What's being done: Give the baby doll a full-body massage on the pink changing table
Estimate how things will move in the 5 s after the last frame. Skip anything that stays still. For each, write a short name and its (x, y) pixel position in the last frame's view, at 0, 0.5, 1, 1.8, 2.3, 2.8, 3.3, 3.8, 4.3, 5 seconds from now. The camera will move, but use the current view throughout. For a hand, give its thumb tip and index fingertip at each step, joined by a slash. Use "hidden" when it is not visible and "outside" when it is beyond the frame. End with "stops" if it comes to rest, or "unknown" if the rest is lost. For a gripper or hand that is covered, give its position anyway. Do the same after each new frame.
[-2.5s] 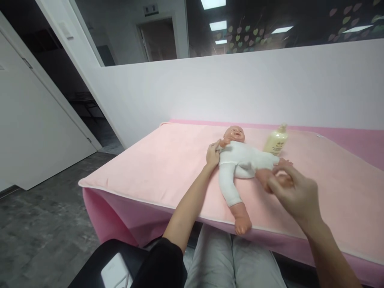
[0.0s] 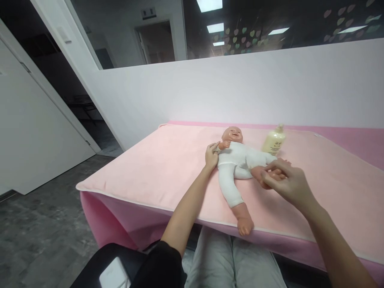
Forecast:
left hand: (216, 152)/(219, 142) (204, 147)/(202, 144) (215, 150)/(216, 141) (204, 148)/(202, 144) (205, 148)/(202, 145) (216, 149)/(215, 140) (218, 150)/(220, 141) (208, 146)/(206, 142) (215, 149)/(215, 140) (220, 149)/(214, 138)
right hand: (263, 175)/(266, 177) (261, 214)/(262, 216) (254, 161)/(255, 162) (263, 193)/(269, 200) (269, 204)/(270, 206) (253, 145)/(257, 151) (259, 148)/(263, 145) (281, 218)/(281, 215) (280, 167)/(285, 159) (261, 161)/(270, 149)

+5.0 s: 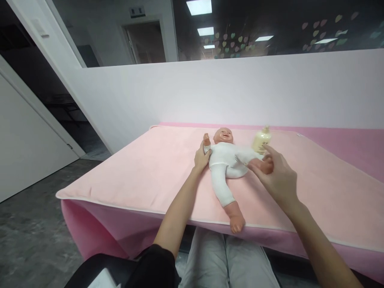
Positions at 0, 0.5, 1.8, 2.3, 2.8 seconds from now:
left hand: (212, 151)/(206, 140) (197, 150)/(183, 143) (206, 150)/(203, 140) unknown
right hand: (250, 160)/(257, 149) (261, 212)/(268, 208) (246, 168)/(252, 167) (263, 214)/(271, 210) (261, 177)/(272, 169)

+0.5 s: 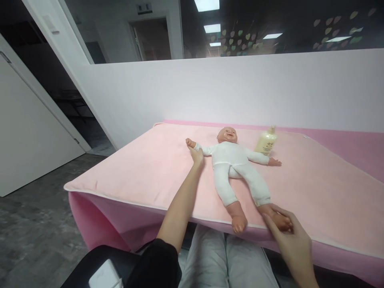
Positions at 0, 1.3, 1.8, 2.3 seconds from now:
left hand: (201, 148)/(187, 140) (210, 149)/(207, 138) unknown
right hand: (264, 213)/(271, 209) (250, 168)/(257, 168) (266, 215)/(274, 211) (266, 178)/(277, 171)

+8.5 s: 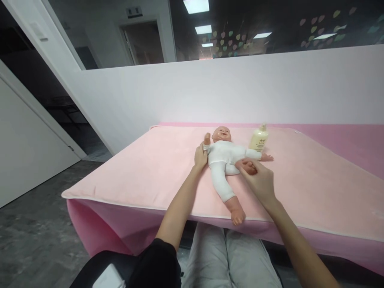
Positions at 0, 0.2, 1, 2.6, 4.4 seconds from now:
right hand: (240, 167)/(241, 166) (251, 196)/(253, 192) (249, 183)/(251, 180) (256, 148)/(244, 151) (244, 149)/(249, 141)

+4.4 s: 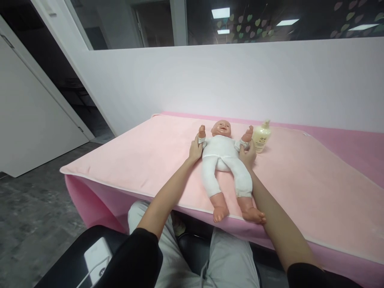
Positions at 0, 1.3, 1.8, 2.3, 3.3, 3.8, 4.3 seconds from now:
left hand: (203, 143)/(201, 134) (188, 139)/(186, 139) (181, 137)/(184, 140) (180, 137)/(185, 139) unknown
right hand: (242, 146)/(249, 138) (266, 145)/(257, 146) (264, 143)/(258, 148) (270, 144)/(259, 148) (262, 146)/(259, 149) (258, 149)/(260, 150) (265, 148)/(261, 149)

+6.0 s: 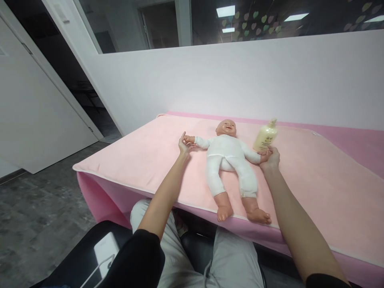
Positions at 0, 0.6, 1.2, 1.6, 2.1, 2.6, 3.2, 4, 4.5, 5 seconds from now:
left hand: (185, 137)/(185, 132) (187, 135)/(184, 130) (186, 136)/(184, 130) (186, 136)/(188, 134) (187, 136)/(189, 136) (190, 138)/(191, 136) (191, 136)/(192, 138) (189, 138)/(191, 135) (189, 138)/(194, 137) (187, 139)/(190, 133)

